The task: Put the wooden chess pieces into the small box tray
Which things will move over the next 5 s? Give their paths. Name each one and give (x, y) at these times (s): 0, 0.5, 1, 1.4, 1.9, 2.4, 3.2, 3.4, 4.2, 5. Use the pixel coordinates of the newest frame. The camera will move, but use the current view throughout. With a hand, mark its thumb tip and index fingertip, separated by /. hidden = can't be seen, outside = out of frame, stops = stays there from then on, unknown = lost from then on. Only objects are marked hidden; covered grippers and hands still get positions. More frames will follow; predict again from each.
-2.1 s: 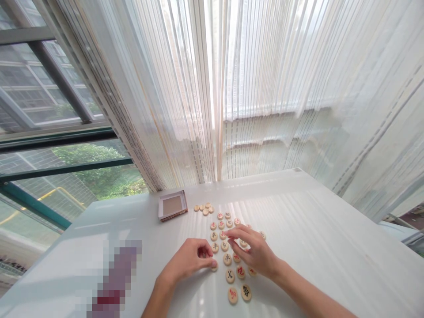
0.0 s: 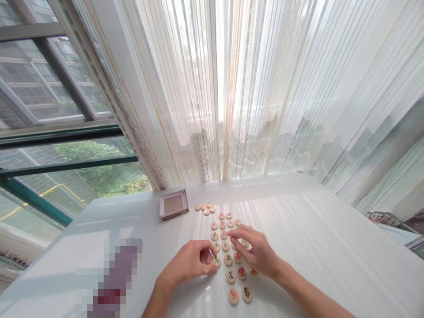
round wooden chess piece with red character: (212, 209) (212, 209) (212, 209) (212, 209) (211, 209) (210, 210) (221, 232) (225, 240) stops
left hand: (215, 268)/(216, 260) (217, 266)/(219, 253) (214, 246)/(215, 241) (204, 221)/(206, 214) (209, 212)/(213, 205) (210, 212)/(213, 208) (222, 239)/(228, 255) (223, 240)/(226, 241) (226, 243)/(225, 235) (226, 245)/(226, 233)
right hand: (234, 240)/(227, 237) (234, 240)/(226, 238) (234, 239)/(226, 237) (237, 231)/(231, 230) (237, 231)/(231, 230) (236, 232)/(230, 229) (228, 249)/(223, 242) (229, 245)/(223, 238) (232, 244)/(222, 232) (230, 243)/(226, 236)

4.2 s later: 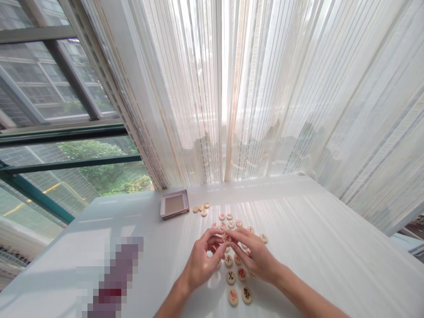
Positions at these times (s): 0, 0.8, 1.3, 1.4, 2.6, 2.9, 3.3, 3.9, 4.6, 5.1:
left hand: (227, 244)/(225, 236) (226, 245)/(227, 233) (226, 245)/(227, 237) (226, 246)/(228, 238) (226, 247)/(230, 238) (226, 247)/(228, 239) (225, 245)/(224, 246) (227, 249)/(227, 240) (225, 247)/(226, 238) (224, 246)/(225, 236)
right hand: (233, 244)/(222, 232) (231, 244)/(227, 237) (231, 245)/(227, 240) (232, 244)/(228, 241) (234, 245)/(229, 241) (232, 247)/(227, 241) (230, 253)/(226, 249) (233, 248)/(227, 242) (232, 248)/(226, 237) (232, 246)/(224, 234)

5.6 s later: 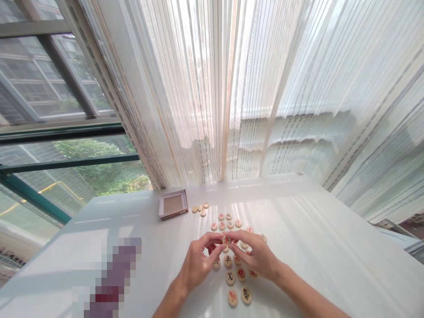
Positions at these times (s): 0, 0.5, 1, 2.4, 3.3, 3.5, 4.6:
right hand: (231, 246)/(224, 235) (231, 245)/(225, 239) (229, 244)/(227, 243) (229, 246)/(225, 238) (230, 246)/(224, 239) (231, 245)/(224, 235) (228, 250)/(228, 243)

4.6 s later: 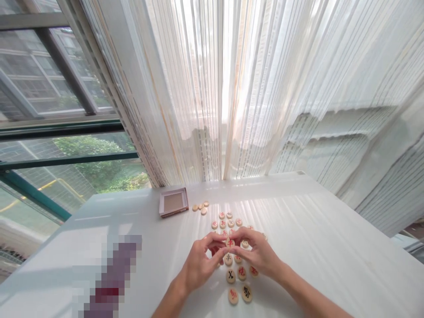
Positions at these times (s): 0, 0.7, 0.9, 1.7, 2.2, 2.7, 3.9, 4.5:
round wooden chess piece with red character: (230, 243) (228, 242) (229, 244) (222, 244) (204, 225) (206, 230) (211, 281) (215, 277)
left hand: (229, 250)/(229, 243) (230, 251)/(232, 245) (230, 252)/(232, 245) (227, 245)/(224, 248) (206, 223)/(207, 221) (208, 230)/(209, 230) (213, 284)/(211, 275) (216, 275)/(210, 275)
right hand: (229, 249)/(229, 242) (231, 244)/(232, 246) (231, 244)/(231, 249) (229, 252)/(222, 247) (239, 235)/(232, 232) (245, 225)/(239, 222) (255, 205)/(253, 207) (254, 205)/(252, 207)

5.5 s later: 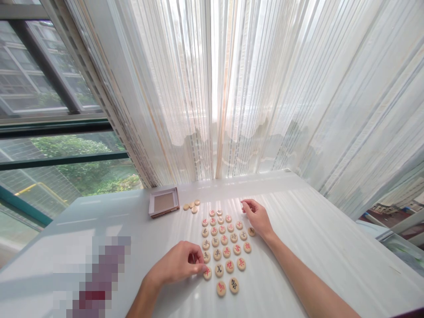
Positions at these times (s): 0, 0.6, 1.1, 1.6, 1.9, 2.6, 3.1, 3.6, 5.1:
left hand: (205, 268)/(201, 270) (207, 267)/(202, 269) (206, 266)/(202, 269) (207, 266)/(200, 267) (208, 270)/(200, 269) (201, 238)/(197, 247) (199, 211)/(200, 199) (198, 207)/(201, 203) (198, 224)/(199, 223)
right hand: (243, 202)/(241, 204) (243, 202)/(241, 204) (243, 202)/(241, 204) (243, 202)/(241, 204) (244, 202)/(241, 204) (244, 202)/(241, 204) (242, 201)/(239, 205) (242, 202)/(240, 205) (211, 268)/(206, 264)

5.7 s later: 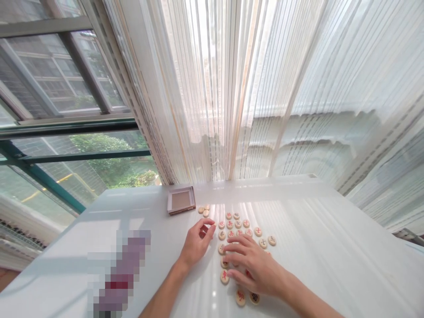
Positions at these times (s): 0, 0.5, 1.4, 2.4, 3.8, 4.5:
left hand: (215, 225)/(215, 225) (216, 226)/(216, 226) (217, 226)/(217, 227) (217, 226)/(217, 226) (216, 225)/(216, 225) (235, 246)/(233, 243)
right hand: (229, 273)/(224, 268) (229, 274)/(223, 264) (231, 271)/(225, 266) (232, 273)/(227, 281) (235, 262)/(226, 263) (239, 249)/(233, 243)

